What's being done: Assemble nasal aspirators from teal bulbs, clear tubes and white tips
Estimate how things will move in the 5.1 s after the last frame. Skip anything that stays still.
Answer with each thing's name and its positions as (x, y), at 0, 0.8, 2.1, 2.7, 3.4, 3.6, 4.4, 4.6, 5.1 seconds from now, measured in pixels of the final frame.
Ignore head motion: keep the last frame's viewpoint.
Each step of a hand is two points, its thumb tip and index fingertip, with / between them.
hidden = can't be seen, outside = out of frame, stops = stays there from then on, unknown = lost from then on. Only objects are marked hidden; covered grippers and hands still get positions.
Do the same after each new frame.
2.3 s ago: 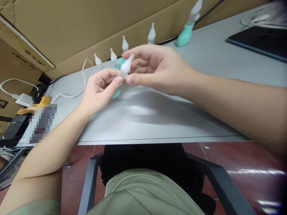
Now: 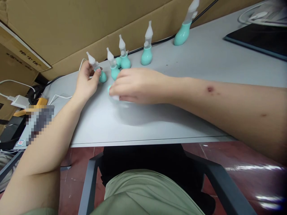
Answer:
teal nasal aspirator: (113, 93) (136, 61) (134, 54) stops
teal bulb: (102, 77) (101, 77) (125, 98) (126, 98) (126, 98) (126, 99) (126, 102) (126, 102) (128, 107)
clear tube: (96, 67) (94, 66) (121, 86) (125, 90) (125, 90) (126, 90) (126, 91) (126, 91) (126, 95)
white tip: (91, 59) (88, 57) (118, 75) (124, 80) (125, 77) stops
left hand: (102, 69)/(95, 65) (102, 69)/(95, 65) (132, 98)/(126, 88) (136, 106)/(127, 102) stops
right hand: (117, 88)/(114, 92) (127, 71)/(140, 64) (116, 89)/(118, 77) (115, 91)/(134, 90) (116, 89)/(130, 92) (114, 91)/(129, 92) (110, 90)/(131, 93) (109, 88)/(129, 93) (107, 92)/(132, 94)

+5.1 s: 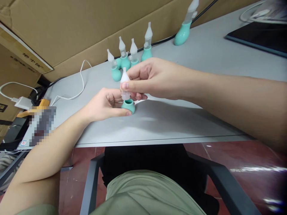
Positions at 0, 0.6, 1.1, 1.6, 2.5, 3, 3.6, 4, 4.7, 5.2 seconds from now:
teal bulb: (129, 107) (122, 97) (109, 87) (107, 84) hidden hidden (108, 87) stops
clear tube: (126, 94) (131, 86) (128, 88) (127, 92) (125, 87) (124, 92) (125, 89) (123, 90) (121, 85) (121, 85)
white tip: (125, 77) (131, 66) (128, 75) (126, 80) (116, 82) (119, 92) (110, 103) (111, 111) stops
left hand: (135, 117)/(132, 106) (128, 102)/(127, 93) (119, 88)/(112, 79) (113, 85)/(111, 71) (130, 83)/(124, 82) (131, 95)/(122, 91) (112, 106)/(111, 106) (115, 116)/(113, 111) (131, 86)/(126, 81) (132, 85)/(124, 82)
right hand: (108, 92)/(132, 94) (108, 81)/(133, 87) (112, 90)/(132, 91) (114, 96)/(129, 94) (118, 94)/(120, 85) (120, 98)/(122, 98) (116, 99)/(120, 93) (117, 99)/(120, 91) (110, 92)/(122, 82) (112, 85)/(125, 85)

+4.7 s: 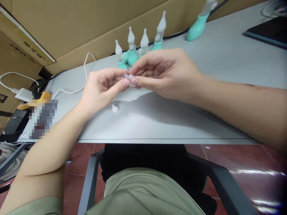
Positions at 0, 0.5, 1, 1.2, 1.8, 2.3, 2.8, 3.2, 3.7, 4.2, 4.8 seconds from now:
clear tube: (130, 79) (129, 80) (129, 83) (129, 85) (128, 83) (129, 86) (127, 85) (127, 87) (122, 87) (108, 93) (111, 99)
small clear valve: hidden hidden hidden hidden hidden hidden hidden (130, 84) (131, 75) (122, 93) (122, 94)
left hand: (142, 81)/(134, 76) (143, 80)/(133, 77) (140, 89)/(132, 83) (139, 91)/(132, 86) (136, 88)/(129, 82) (134, 92)/(131, 86) (137, 89)/(127, 84) (138, 91)/(129, 86) (134, 95)/(126, 89) (109, 96)/(107, 96) (110, 100)/(111, 92)
right hand: (119, 87)/(131, 76) (121, 79)/(134, 80) (121, 84)/(136, 85) (124, 85)/(137, 87) (119, 85)/(133, 84) (123, 86)/(136, 87) (118, 86)/(133, 83) (118, 85)/(133, 87) (123, 83)/(134, 78) (125, 93)/(123, 94) (127, 92)/(123, 95)

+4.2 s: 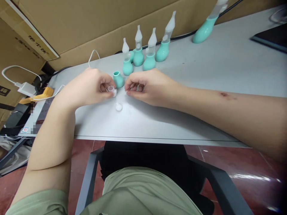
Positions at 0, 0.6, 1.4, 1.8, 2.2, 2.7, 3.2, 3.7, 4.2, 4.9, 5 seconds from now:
white tip: (119, 107) (119, 107) (130, 71) (132, 78) (132, 78) (132, 79) (132, 80) (131, 77) (133, 83) (132, 82) (131, 81)
left hand: (113, 95)/(111, 94) (115, 98)/(116, 90) (138, 78)/(119, 78) (142, 89)/(134, 76) (138, 84)/(132, 79) (132, 86)/(132, 83) (134, 86)/(130, 84) (143, 84)/(131, 83) (140, 89)/(136, 89) (129, 85)/(138, 86) (130, 85)/(137, 82)
right hand: (129, 92)/(127, 93) (131, 91)/(127, 93) (126, 83)/(135, 73) (126, 81)/(134, 81) (128, 84)/(134, 81) (127, 86)/(136, 82) (125, 87)/(138, 81) (125, 86)/(133, 83) (127, 95)/(139, 82) (125, 91)/(140, 82) (124, 90)/(140, 80)

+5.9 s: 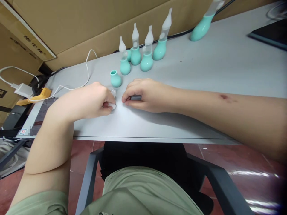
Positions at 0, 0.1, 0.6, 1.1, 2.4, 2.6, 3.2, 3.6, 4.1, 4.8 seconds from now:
teal bulb: (125, 67) (125, 67) (125, 67) (127, 67) (150, 71) (149, 71) (150, 76) (147, 78) (143, 73) (142, 82)
clear tube: (124, 56) (124, 56) (124, 56) (126, 55) (134, 69) (133, 68) (133, 75) (123, 64) (126, 69) (139, 64)
white tip: (122, 45) (122, 45) (122, 45) (124, 45) (122, 69) (121, 66) (121, 72) (108, 59) (115, 59) (125, 58)
left hand: (106, 105)/(105, 112) (107, 105)/(107, 112) (117, 58)/(110, 54) (140, 57)/(125, 53) (151, 73)/(135, 69) (140, 72)/(135, 70) (143, 82)/(133, 79) (129, 70)/(123, 61) (136, 74)/(129, 65) (151, 66)/(136, 57)
right hand: (125, 101)/(123, 105) (125, 100)/(122, 105) (130, 97)/(124, 98) (130, 81)/(132, 87) (134, 77)/(136, 74) (133, 78)/(136, 76) (136, 85)/(136, 83) (136, 86)/(137, 84) (132, 73)/(138, 70) (128, 75)/(131, 62)

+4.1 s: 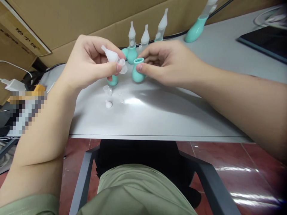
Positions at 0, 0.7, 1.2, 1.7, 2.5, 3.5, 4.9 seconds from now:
teal bulb: (139, 71) (137, 79) stops
clear tube: (122, 66) (134, 62) (136, 67) (139, 72) (139, 71) (136, 63) (136, 66)
white tip: (110, 55) (120, 55) (124, 65) (130, 72) (140, 104) stops
left hand: (131, 71)/(125, 62) (145, 63)/(132, 55) (139, 71)/(131, 65) (141, 78)/(132, 72) (135, 103)/(139, 109) (141, 63)/(137, 65) (153, 52)/(136, 64)
right hand: (128, 71)/(135, 68) (124, 72)/(127, 59) (128, 76)/(131, 74) (133, 79)/(142, 70) (135, 81)/(136, 78) (131, 58)/(139, 63) (128, 60)/(141, 66)

